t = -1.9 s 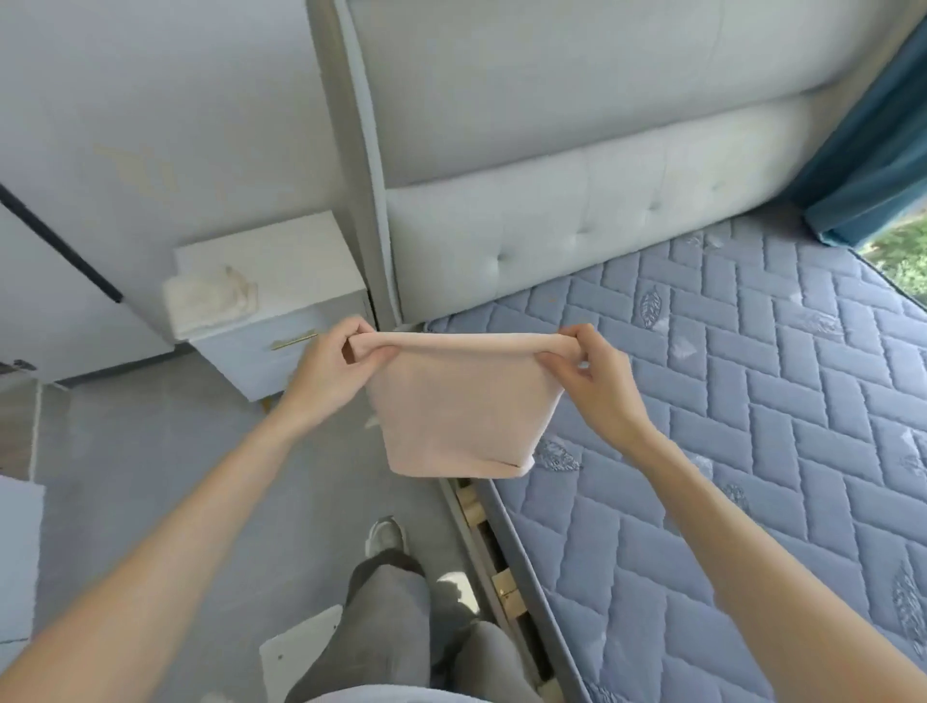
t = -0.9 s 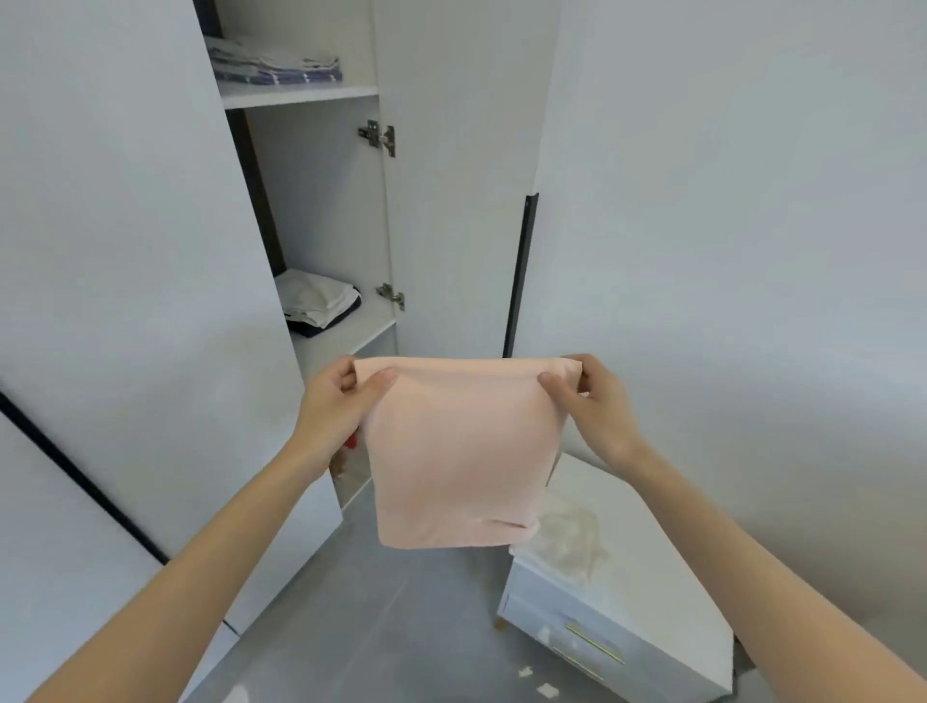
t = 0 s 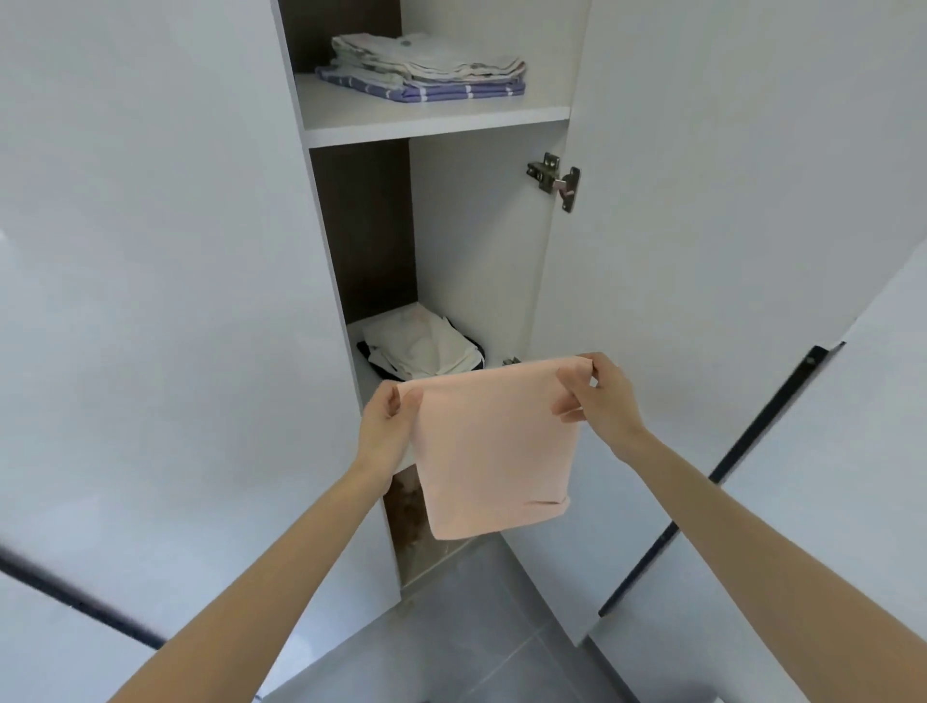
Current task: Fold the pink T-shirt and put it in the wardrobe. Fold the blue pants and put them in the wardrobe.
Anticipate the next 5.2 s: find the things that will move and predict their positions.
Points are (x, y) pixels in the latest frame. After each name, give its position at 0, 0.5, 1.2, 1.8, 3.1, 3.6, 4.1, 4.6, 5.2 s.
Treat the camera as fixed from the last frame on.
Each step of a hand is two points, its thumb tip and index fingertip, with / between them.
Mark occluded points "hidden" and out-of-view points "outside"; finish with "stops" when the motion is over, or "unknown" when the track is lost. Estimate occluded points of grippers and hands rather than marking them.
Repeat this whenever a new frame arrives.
pink T-shirt: (494, 448) (458, 383) (418, 350) (422, 349) (422, 343) (419, 342) (419, 342) hidden hidden
left hand: (412, 389)/(412, 404) (386, 319)/(394, 323) (393, 339)/(375, 340) (415, 373)/(415, 365) (426, 363)/(430, 346) (436, 359)/(438, 333) (547, 421)/(565, 396) outside outside
right hand: (565, 372)/(568, 367) (497, 299)/(505, 303) (444, 327)/(449, 310) (481, 349)/(474, 340) (470, 359)/(448, 346) (478, 347)/(464, 333) (603, 473)/(593, 449) outside outside

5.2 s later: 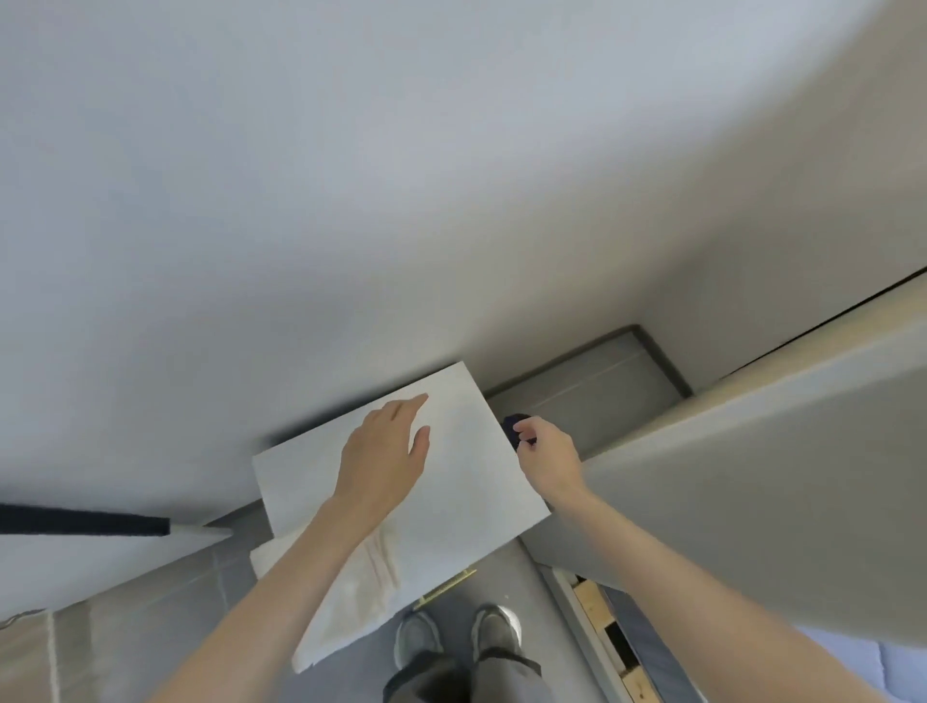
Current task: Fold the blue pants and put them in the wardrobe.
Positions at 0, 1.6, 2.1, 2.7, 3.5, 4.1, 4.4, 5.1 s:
blue pants: (513, 426) (520, 420) (517, 378) (664, 343) outside hidden hidden hidden
left hand: (421, 421)/(420, 388) (479, 376)/(479, 373) (478, 372)/(484, 335) (543, 373)/(569, 382) unknown
right hand: (530, 443)/(516, 428) (507, 431)/(507, 432) (547, 342)/(542, 343) unknown

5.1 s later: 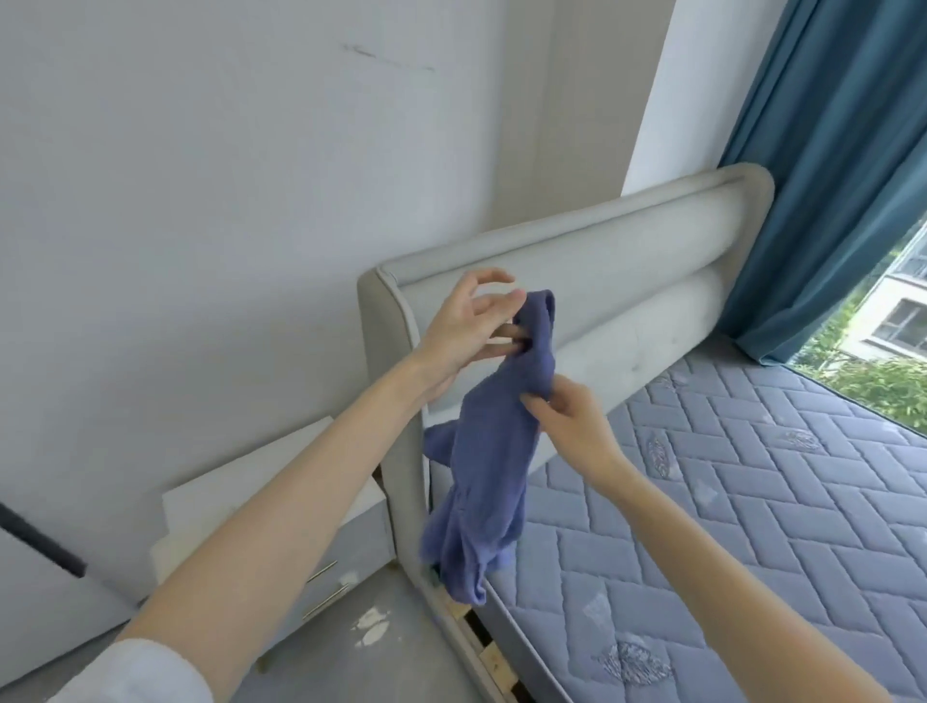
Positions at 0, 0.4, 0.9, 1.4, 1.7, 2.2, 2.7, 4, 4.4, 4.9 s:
blue pants: (490, 449) (508, 461) (340, 525) (152, 522) (66, 496) outside outside outside outside outside
left hand: (521, 294)/(515, 287) (500, 445)/(486, 419) (314, 356)/(311, 365) (143, 418)/(126, 402) outside outside outside unknown
right hand: (525, 392)/(526, 406) (507, 336)/(500, 350) (365, 398)/(383, 366) (126, 334)/(134, 362) (39, 368)/(31, 358) outside (20, 309)/outside outside outside outside

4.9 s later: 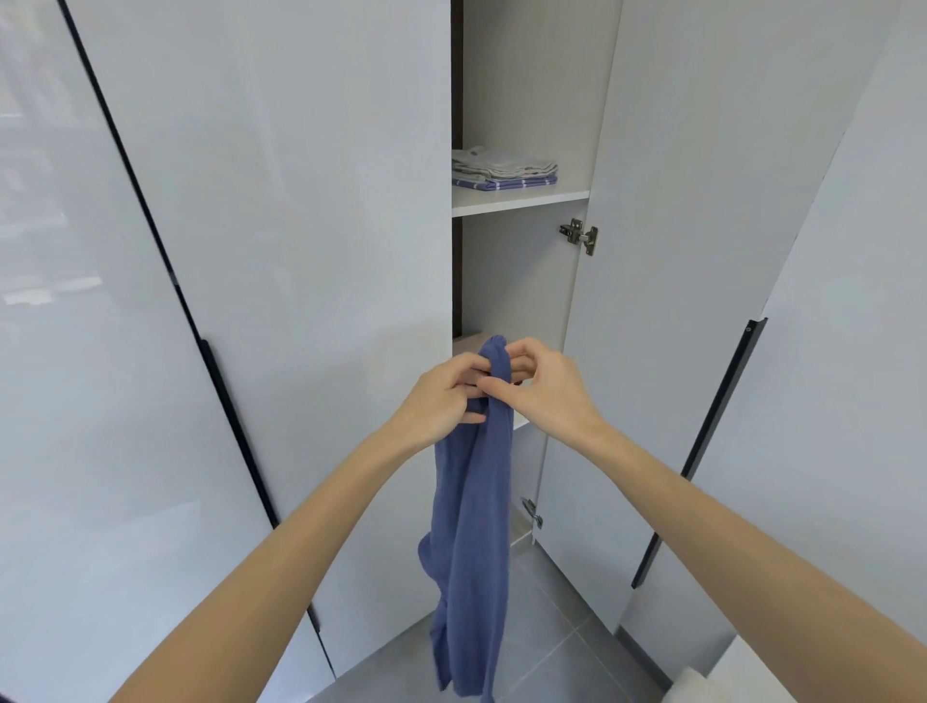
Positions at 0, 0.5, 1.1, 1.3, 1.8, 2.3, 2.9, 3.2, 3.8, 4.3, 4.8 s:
blue pants: (472, 522) (551, 465) (582, 480) (594, 476) (686, 530) outside outside outside outside outside outside
left hand: (465, 388)/(496, 369) (541, 410)/(514, 347) (556, 319)/(559, 322) (609, 330)/(606, 336) (710, 414)/(728, 398) outside outside outside outside outside outside
right hand: (483, 378)/(494, 357) (573, 319)/(562, 315) (663, 318)/(649, 315) (685, 331)/(672, 330) (851, 444)/(832, 443) outside outside outside outside outside outside

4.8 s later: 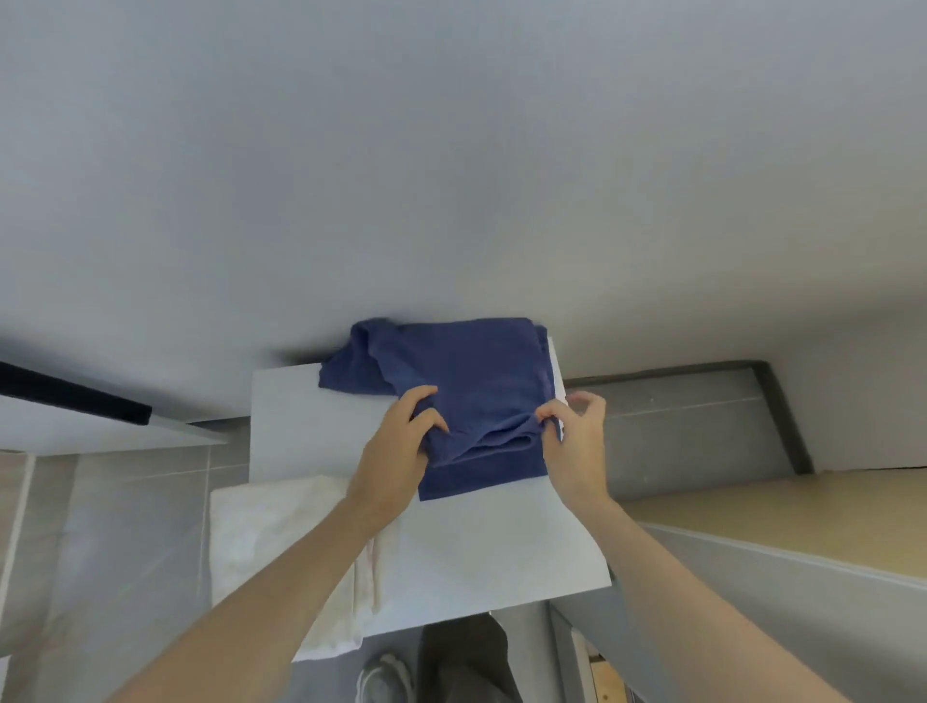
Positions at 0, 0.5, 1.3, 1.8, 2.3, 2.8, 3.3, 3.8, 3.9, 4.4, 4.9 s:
blue pants: (463, 391) (451, 403) (468, 548) hidden hidden (455, 592) (458, 536) (473, 489) (472, 487) (482, 489) outside
left hand: (423, 443)/(444, 432) (432, 449)/(390, 438) (406, 326)/(389, 298) (306, 341)/(325, 294) (386, 277)/(387, 243) (421, 641)/(438, 625) (426, 533)/(428, 535) (431, 457)/(365, 415) (448, 464)/(370, 415) (444, 455)/(432, 446) (13, 538)/outside
right hand: (546, 421)/(534, 421) (500, 436)/(554, 413) (585, 317)/(620, 282) (689, 358)/(662, 327) (668, 315)/(661, 293) (551, 650)/(538, 639) (537, 547)/(530, 548) (531, 486)/(579, 472) (519, 477)/(569, 465) (535, 457)/(541, 442) (263, 418)/(276, 394)

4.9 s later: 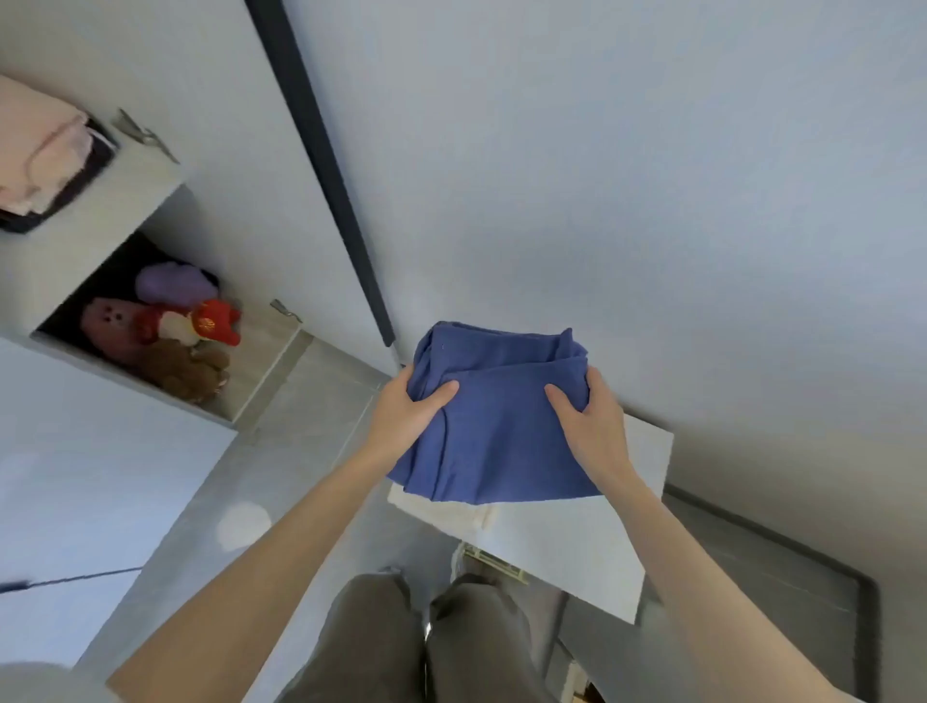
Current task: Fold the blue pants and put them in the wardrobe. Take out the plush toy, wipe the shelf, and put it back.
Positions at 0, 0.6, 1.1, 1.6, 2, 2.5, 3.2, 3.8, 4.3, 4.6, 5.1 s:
blue pants: (495, 416) (102, 323) (9, 159) outside outside outside outside stops
left hand: (460, 379)/(447, 366) outside outside outside outside outside outside outside (77, 256)/(84, 214) (105, 284)/(110, 257) (182, 322)/(180, 308)
right hand: (553, 384)/(557, 377) (106, 256)/(115, 252) outside/(21, 82) outside outside (47, 108)/(40, 115) (17, 108)/(1, 99) (57, 144)/(37, 123) (211, 287)/(192, 264) (217, 293)/(199, 277) (225, 301)/(213, 296)

